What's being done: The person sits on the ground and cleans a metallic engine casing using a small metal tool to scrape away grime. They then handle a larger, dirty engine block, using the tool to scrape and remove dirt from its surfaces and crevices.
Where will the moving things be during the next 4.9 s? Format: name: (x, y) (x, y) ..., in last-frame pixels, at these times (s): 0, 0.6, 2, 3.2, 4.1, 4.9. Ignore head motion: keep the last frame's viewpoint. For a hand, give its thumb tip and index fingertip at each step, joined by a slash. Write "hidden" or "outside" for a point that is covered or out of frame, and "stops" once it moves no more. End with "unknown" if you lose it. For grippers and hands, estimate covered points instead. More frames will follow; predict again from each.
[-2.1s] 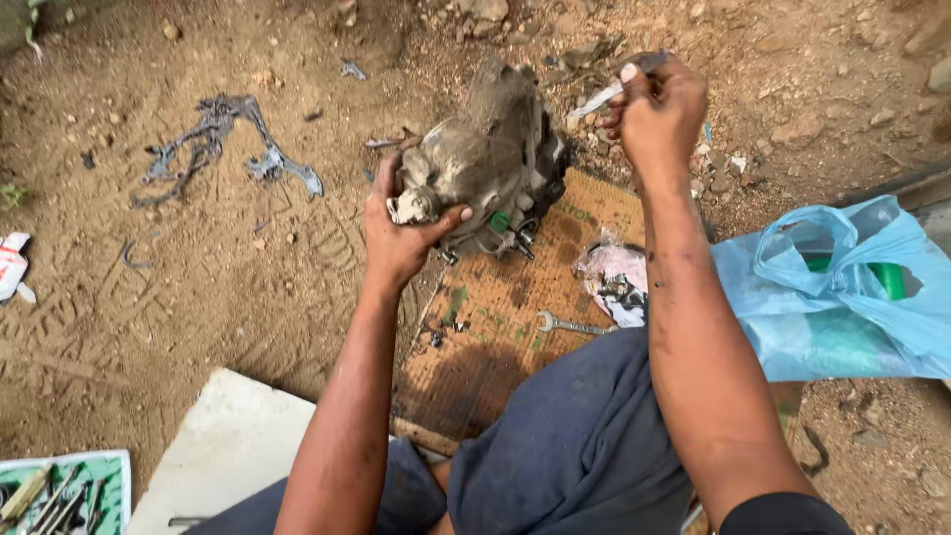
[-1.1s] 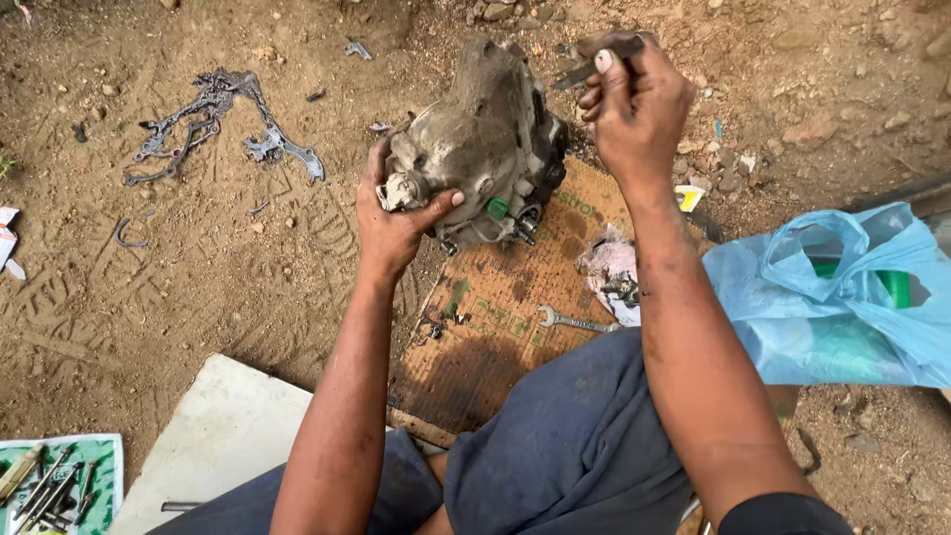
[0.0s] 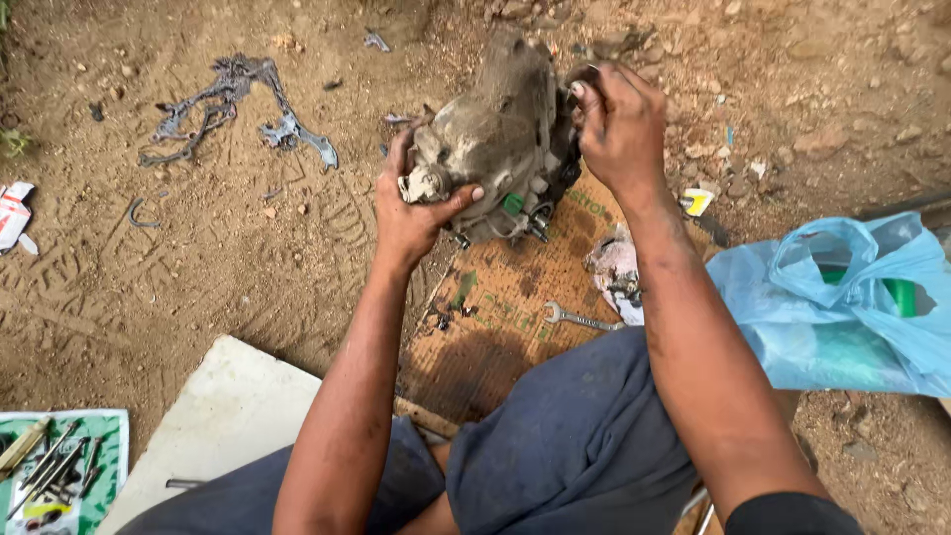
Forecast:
grimy metal engine casing: (493, 140) (494, 156) (496, 158) (494, 157) (482, 207) (515, 209)
flat metal scraper blade: (576, 80) (588, 94) (584, 111) (638, 93) hidden hidden
left hand: (479, 195)/(423, 125) (482, 197)/(424, 131) (486, 206)/(433, 144) (477, 207)/(425, 137) (467, 273)/(411, 212) (510, 276)/(451, 209)
right hand: (604, 79)/(593, 70) (609, 73)/(597, 69) (599, 100)/(587, 97) (643, 89)/(674, 59) (573, 186)/(544, 140) (602, 185)/(577, 130)

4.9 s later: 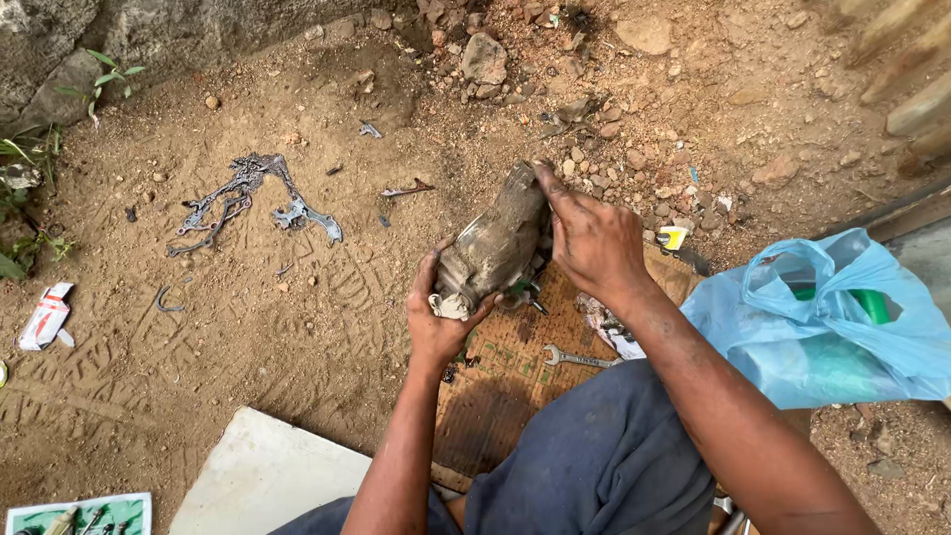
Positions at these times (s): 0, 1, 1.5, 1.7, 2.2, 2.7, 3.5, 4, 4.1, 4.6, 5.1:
grimy metal engine casing: (493, 242) (489, 246) (477, 260) (480, 253) (474, 238) (474, 266) (481, 255) (478, 254) (479, 253) (477, 253) (463, 259)
flat metal scraper blade: hidden hidden hidden hidden hidden (508, 194) (562, 205) (552, 189) (550, 186) (535, 189) (522, 197)
left hand: (497, 302)/(437, 248) (487, 309)/(429, 259) (482, 313)/(426, 265) (483, 309)/(427, 263) (482, 301)/(427, 252) (480, 315)/(424, 261) (479, 308)/(421, 257) (471, 311)/(417, 273) (469, 310)/(420, 275) (462, 323)/(409, 289) (456, 325)/(400, 286)
right hand: (564, 212)/(535, 168) (556, 213)/(530, 173) (541, 227)/(509, 182) (548, 225)/(514, 176) (537, 215)/(506, 174) (538, 226)/(506, 186) (585, 223)/(561, 181) (566, 231)/(537, 197) (575, 215)/(547, 183) (558, 237)/(533, 206) (558, 239)/(535, 199)

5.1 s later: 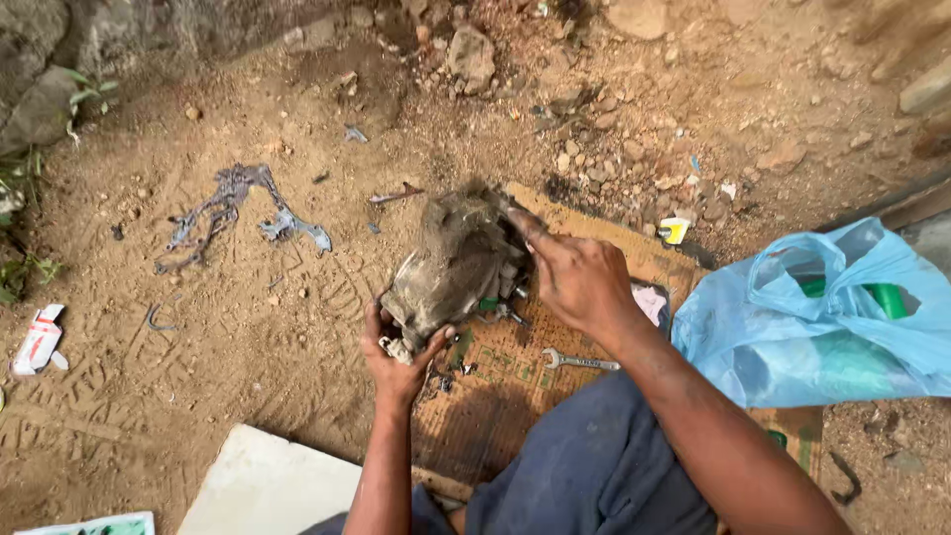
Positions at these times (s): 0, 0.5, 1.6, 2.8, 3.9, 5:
grimy metal engine casing: (455, 267) (467, 273) (460, 297) (458, 285) (462, 291) (466, 278)
flat metal scraper blade: (510, 205) (536, 219) (521, 220) hidden (550, 218) (537, 223)
left hand: (450, 337)/(391, 299) (457, 338)/(398, 295) (449, 361)/(392, 326) (444, 356)/(384, 321) (446, 355)/(387, 320) (454, 349)/(384, 313)
right hand: (550, 248)/(523, 208) (561, 226)/(536, 195) (540, 240)/(522, 210) (549, 235)/(539, 214) (571, 230)/(553, 219) (542, 231)/(547, 234)

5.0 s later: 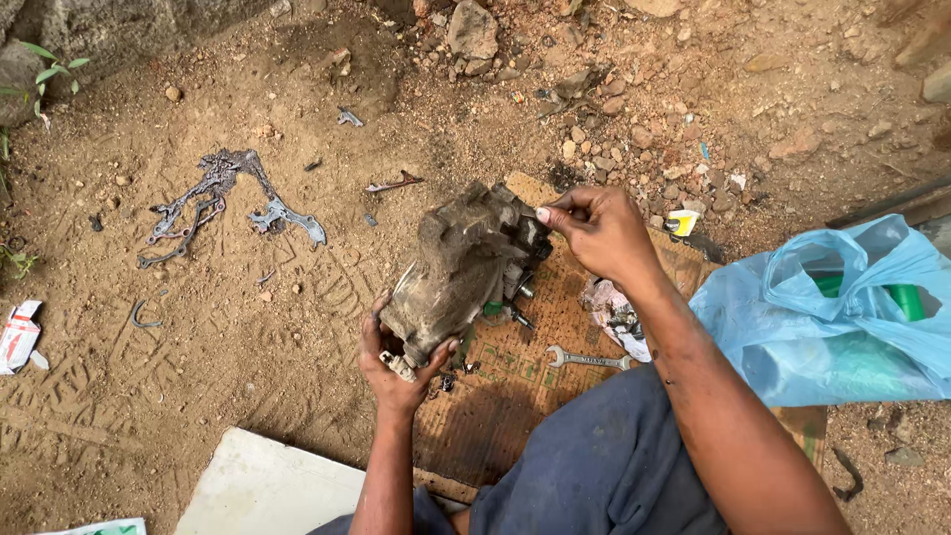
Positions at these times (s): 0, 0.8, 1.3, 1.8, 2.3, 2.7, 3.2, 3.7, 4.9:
grimy metal engine casing: (464, 273) (467, 280) (455, 304) (447, 292) (451, 298) (447, 297) (453, 300) (461, 304) (460, 309)
flat metal scraper blade: (538, 214) (534, 212) (553, 202) (512, 216) (524, 223) (510, 219) (515, 222) (536, 234) (528, 217)
left hand: (452, 347)/(377, 313) (458, 350)/(397, 308) (454, 369)/(379, 338) (437, 365)/(371, 334) (440, 371)/(371, 339) (449, 372)/(370, 348) (451, 375)/(373, 357) (454, 376)/(377, 353) (460, 384)/(380, 361)
right hand: (543, 223)/(549, 225) (543, 222)/(546, 230) (538, 208)/(538, 216) (524, 228)/(531, 234) (537, 228)/(542, 232) (527, 230)/(532, 231) (530, 229)/(541, 237) (549, 238)/(560, 250) (530, 212)/(535, 214)

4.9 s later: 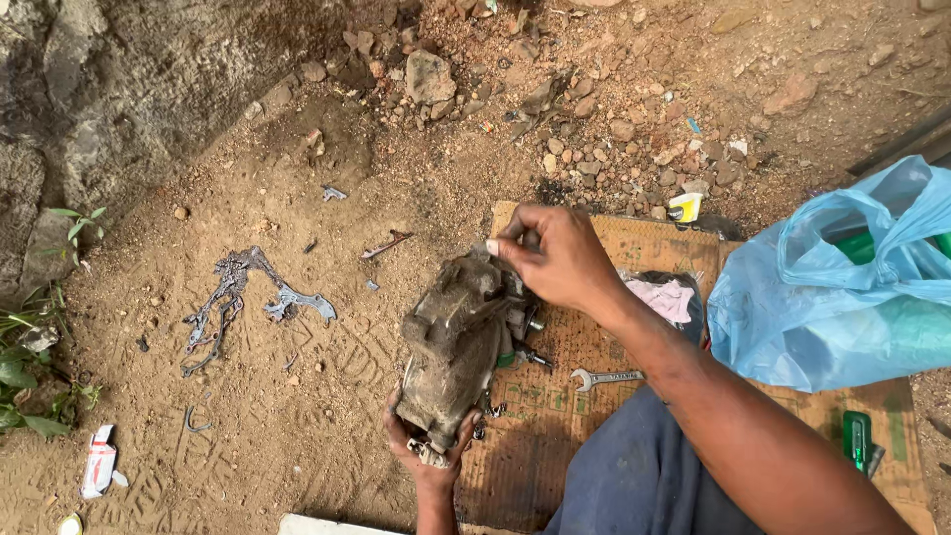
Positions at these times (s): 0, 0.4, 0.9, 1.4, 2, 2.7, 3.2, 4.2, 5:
flat metal scraper blade: (502, 245) (508, 213) hidden hidden hidden hidden hidden (502, 225) (521, 224)
left hand: (476, 418)/(387, 415) (473, 420)/(389, 411) (476, 424)/(385, 407) (481, 403)/(389, 389) (477, 397)/(404, 369) (485, 399)/(395, 381) (485, 400)/(402, 375) (477, 406)/(400, 382) (452, 417)/(384, 395)
right hand: (503, 240)/(510, 240) (520, 248)/(500, 215) (474, 290)/(441, 272) (495, 259)/(458, 240) (508, 268)/(476, 259) (528, 241)/(503, 227) (522, 248)/(488, 245) (531, 242)/(495, 222) (545, 252)/(516, 226)

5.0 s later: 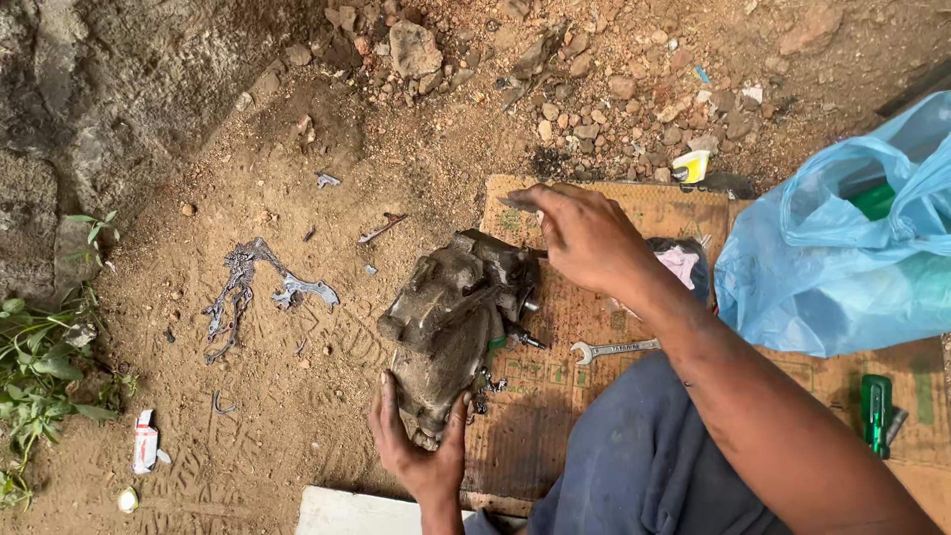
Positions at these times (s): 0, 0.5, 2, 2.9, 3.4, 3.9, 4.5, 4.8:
grimy metal engine casing: (452, 327) (464, 320) (460, 354) (446, 359) (434, 333) (409, 307) (488, 307) (474, 275)
flat metal scraper blade: (519, 202) (539, 254) (502, 259) (505, 263) (511, 253) (517, 200) (608, 128) (612, 134)
left hand: (461, 397)/(391, 379) (476, 373)/(417, 351) (472, 418)/(401, 394) (456, 416)/(422, 400) (442, 391)/(402, 374) (413, 324)/(371, 313) (496, 342)/(509, 315) (468, 329)/(438, 283)
right hand: (545, 230)/(514, 205) (582, 277)/(535, 247) (553, 280)/(511, 257) (555, 259)/(513, 238) (544, 267)/(506, 245) (556, 219)/(522, 183) (607, 174)/(620, 130) (615, 172)/(619, 127)

